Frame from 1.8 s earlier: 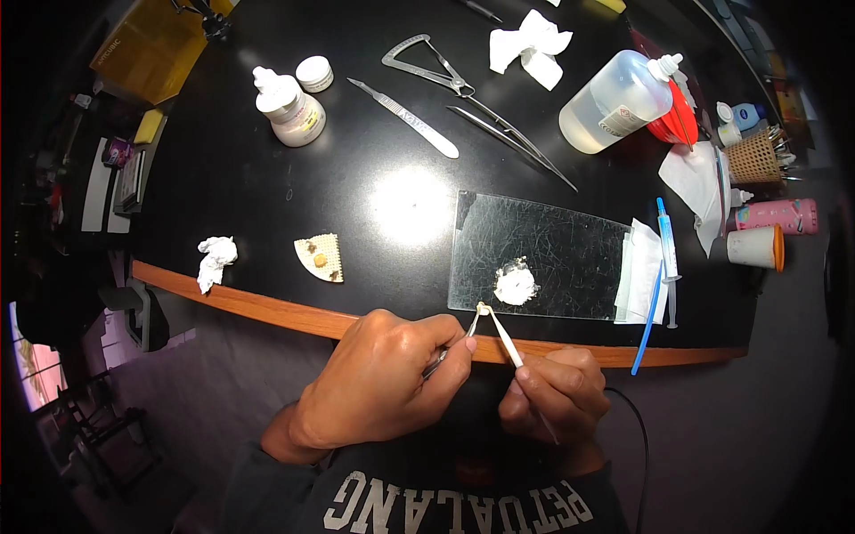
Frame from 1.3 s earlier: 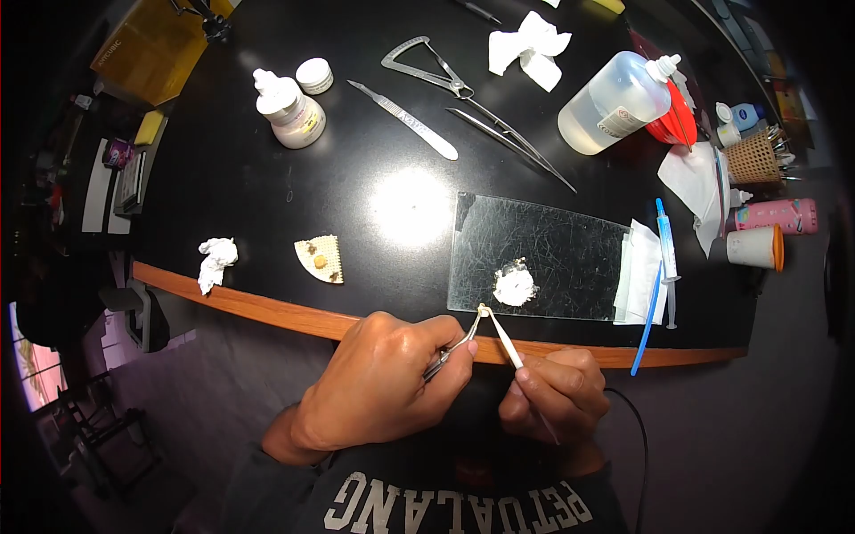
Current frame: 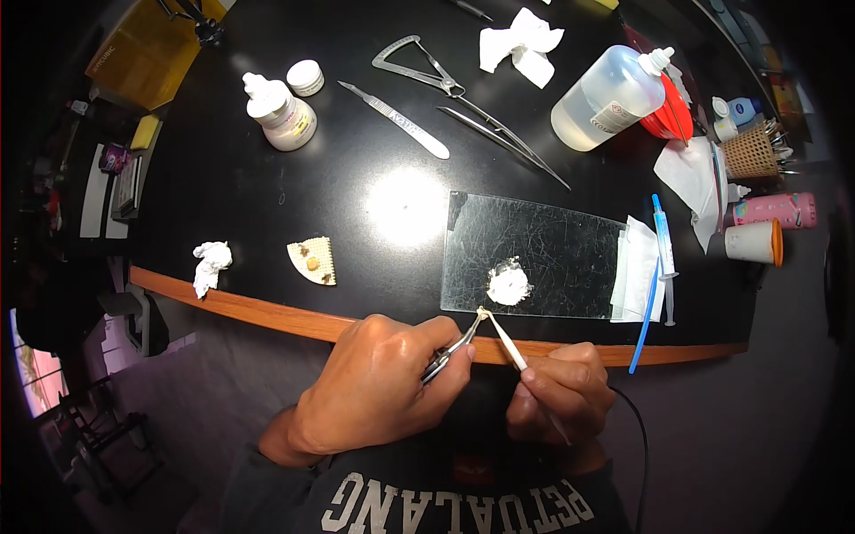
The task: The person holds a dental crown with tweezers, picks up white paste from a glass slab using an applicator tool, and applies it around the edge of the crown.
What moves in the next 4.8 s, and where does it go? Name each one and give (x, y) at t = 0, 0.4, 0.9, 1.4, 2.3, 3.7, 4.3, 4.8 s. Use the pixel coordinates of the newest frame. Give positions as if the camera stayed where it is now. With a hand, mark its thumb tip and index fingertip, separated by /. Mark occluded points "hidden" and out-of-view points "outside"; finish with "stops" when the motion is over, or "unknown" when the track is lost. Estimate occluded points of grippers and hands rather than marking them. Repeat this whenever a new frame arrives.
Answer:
white dental applicator tool: (522, 366) (529, 366) (535, 346) (519, 365) (518, 365) (569, 378) (561, 357) (553, 353)
metal tweezers: (444, 358) (444, 358) (435, 355) (436, 356) (439, 358) (445, 323) (447, 366) (449, 373)
small dental crown: (482, 312) (482, 313) (475, 310) (476, 310) (479, 311) (451, 293) (455, 349) (459, 355)
right hand: (518, 381)/(520, 374) (522, 380)/(527, 371) (528, 358)/(533, 345) (512, 379)/(515, 374) (509, 381)/(515, 374) (568, 386)/(575, 380) (556, 359)/(561, 350) (545, 356)/(549, 343)

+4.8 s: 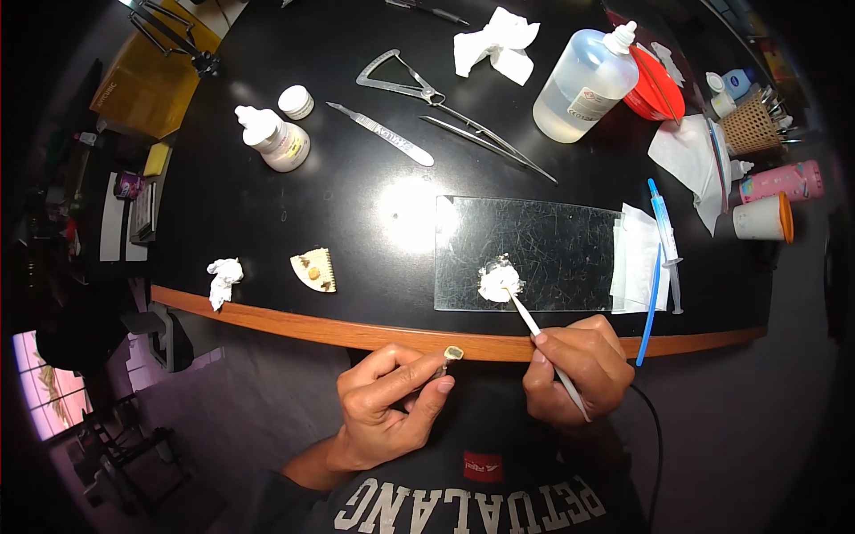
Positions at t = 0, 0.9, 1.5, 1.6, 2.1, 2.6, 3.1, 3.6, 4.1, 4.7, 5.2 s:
white dental applicator tool: (546, 347) (527, 378) (526, 378) (526, 379) (528, 378) (528, 379) (529, 380) (546, 354) (541, 352) (540, 380) (539, 379)
right hand: (541, 350)/(540, 338) (525, 380)/(528, 379) stops

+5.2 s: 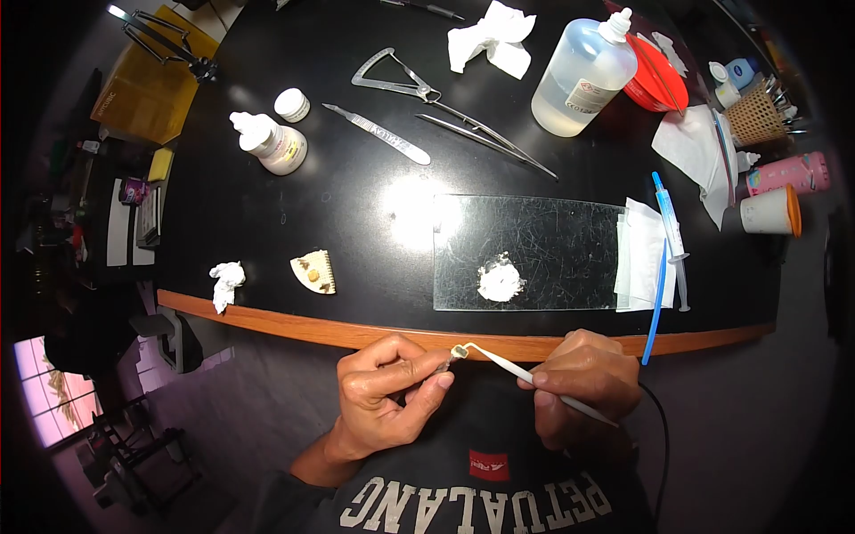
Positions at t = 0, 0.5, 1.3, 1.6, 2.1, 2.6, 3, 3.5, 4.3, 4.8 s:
white dental applicator tool: (538, 380) (546, 355) (539, 380) (537, 382) (536, 381) (539, 383) (549, 362) (544, 356) (541, 344) (544, 354)
metal tweezers: (445, 367) (445, 367) (444, 367) (443, 367) (443, 367) (443, 366) (427, 352) (413, 351) (416, 361) (415, 368)
small dental crown: (460, 351) (459, 352) (459, 351) (458, 351) (458, 351) (457, 350) (444, 334) (432, 328) stops
left hand: (444, 375)/(450, 351) (445, 375)/(449, 351) (442, 376)/(447, 352) (442, 376)/(447, 352) (442, 376)/(445, 355) (441, 377)/(445, 355) (416, 355)/(447, 356) (392, 348)/(439, 359) (397, 340)/(427, 381) (403, 344)/(434, 380)
right hand: (538, 382)/(537, 379) (541, 363)/(543, 357) (540, 380)/(539, 378) (537, 383)/(537, 380) (536, 385)/(536, 381) (538, 384)/(537, 382) (544, 370)/(547, 361) (539, 358)/(540, 348) (536, 350)/(533, 335) (538, 355)/(539, 343)

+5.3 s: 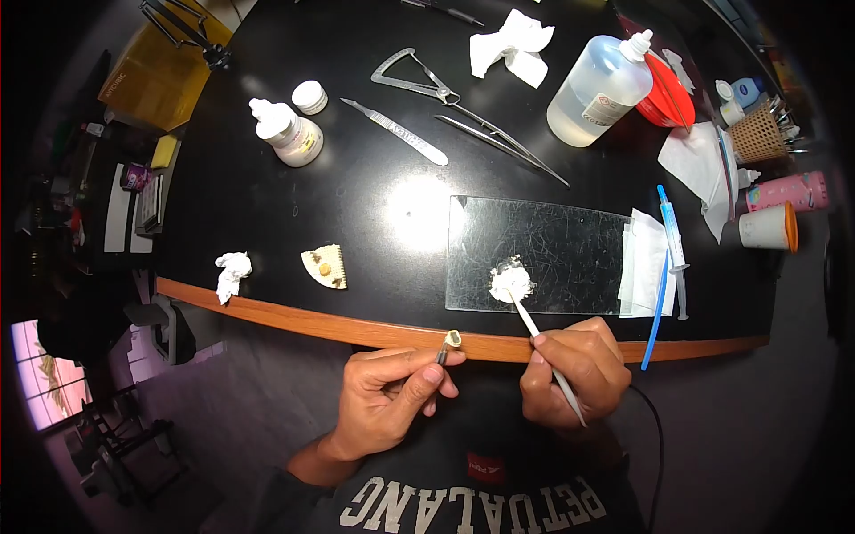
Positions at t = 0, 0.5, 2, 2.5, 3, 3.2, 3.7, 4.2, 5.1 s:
white dental applicator tool: (544, 350) (548, 355) (532, 390) (531, 390) (531, 389) (532, 390) (536, 387) (527, 374) (545, 370)
metal tweezers: (442, 358) (443, 361) (445, 370) (445, 371) (445, 370) (445, 370) (444, 367) (444, 345) (439, 339)
left hand: (438, 365)/(458, 357) (439, 370)/(458, 352) (447, 381)/(456, 358) (447, 383)/(454, 355) (444, 382)/(455, 356) (442, 382)/(454, 356) (446, 377)/(457, 354) (431, 346)/(461, 348) (422, 338)/(408, 364)
right hand: (541, 352)/(540, 342) (545, 358)/(543, 347) (528, 399)/(535, 398) (526, 397)/(533, 399) (527, 397)/(533, 397) (529, 398)/(533, 398) (532, 392)/(537, 392) (524, 381)/(526, 375) (545, 370)/(540, 367)

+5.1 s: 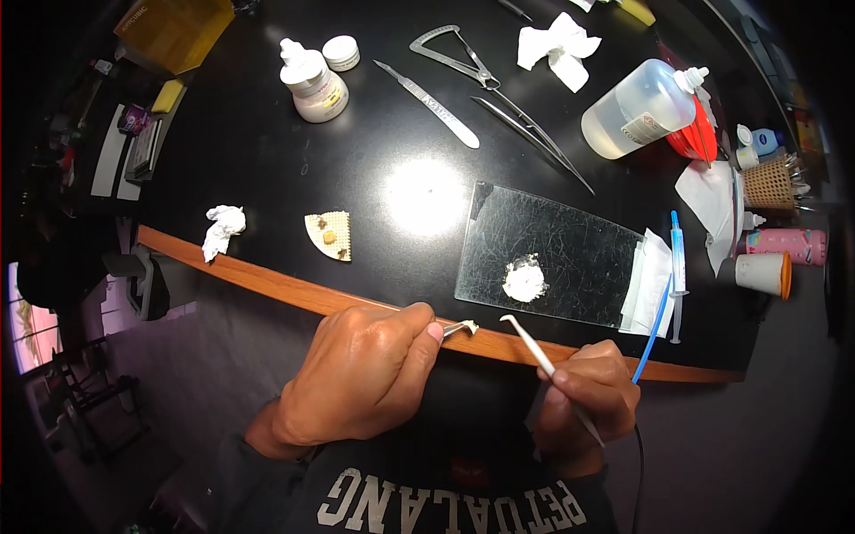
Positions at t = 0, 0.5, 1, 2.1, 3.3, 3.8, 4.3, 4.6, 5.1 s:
white dental applicator tool: (553, 375) (535, 376) (534, 377) (568, 372) (533, 362) stops
metal tweezers: (446, 330) (448, 333) (449, 332) (431, 284) (460, 324) stops
small dental crown: (470, 326) (471, 328) (472, 328) (440, 241) (480, 300) stops
left hand: (429, 326)/(410, 352) (433, 330)/(414, 353) (433, 329)/(417, 353) (440, 303)/(450, 299) (459, 326)/(428, 358) stops
right hand: (551, 374)/(551, 371) (534, 379)/(534, 380) (533, 378)/(532, 377) (570, 382)/(574, 374) (529, 366)/(528, 365) stops

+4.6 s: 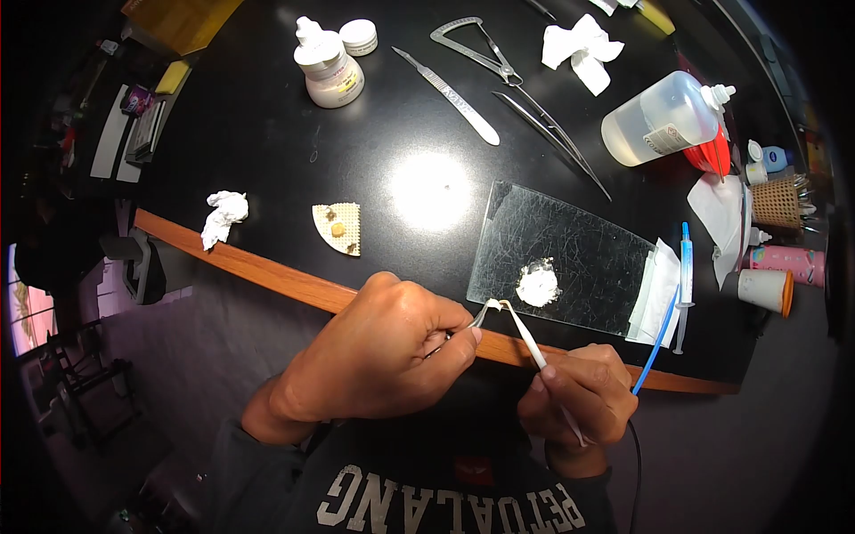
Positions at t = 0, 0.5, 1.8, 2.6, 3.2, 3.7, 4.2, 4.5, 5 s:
white dental applicator tool: (544, 367) (544, 370) (545, 369) (542, 368) (569, 357) (570, 357) (568, 393) (563, 397) (560, 399)
metal tweezers: (472, 324) (471, 326) (472, 326) (452, 339) (452, 352) (471, 344) (468, 354) stops
small dental crown: (494, 304) (494, 304) (494, 304) (494, 305) (498, 309) (495, 317) (484, 341) stops
left hand: (470, 333)/(442, 357) (474, 328)/(444, 359) (470, 334)/(441, 357) (470, 335)/(443, 356) (466, 343)/(468, 345) (459, 353)/(476, 335) (464, 363)/(475, 337) (457, 362)/(467, 342) (460, 364)/(469, 343)
right hand: (537, 368)/(537, 370) (541, 370)/(538, 373) (539, 372)/(539, 374) (537, 372)/(536, 373) (560, 362)/(569, 354) (563, 362)/(573, 357) (562, 393)/(573, 397) (552, 398)/(563, 399) (549, 396)/(561, 400)

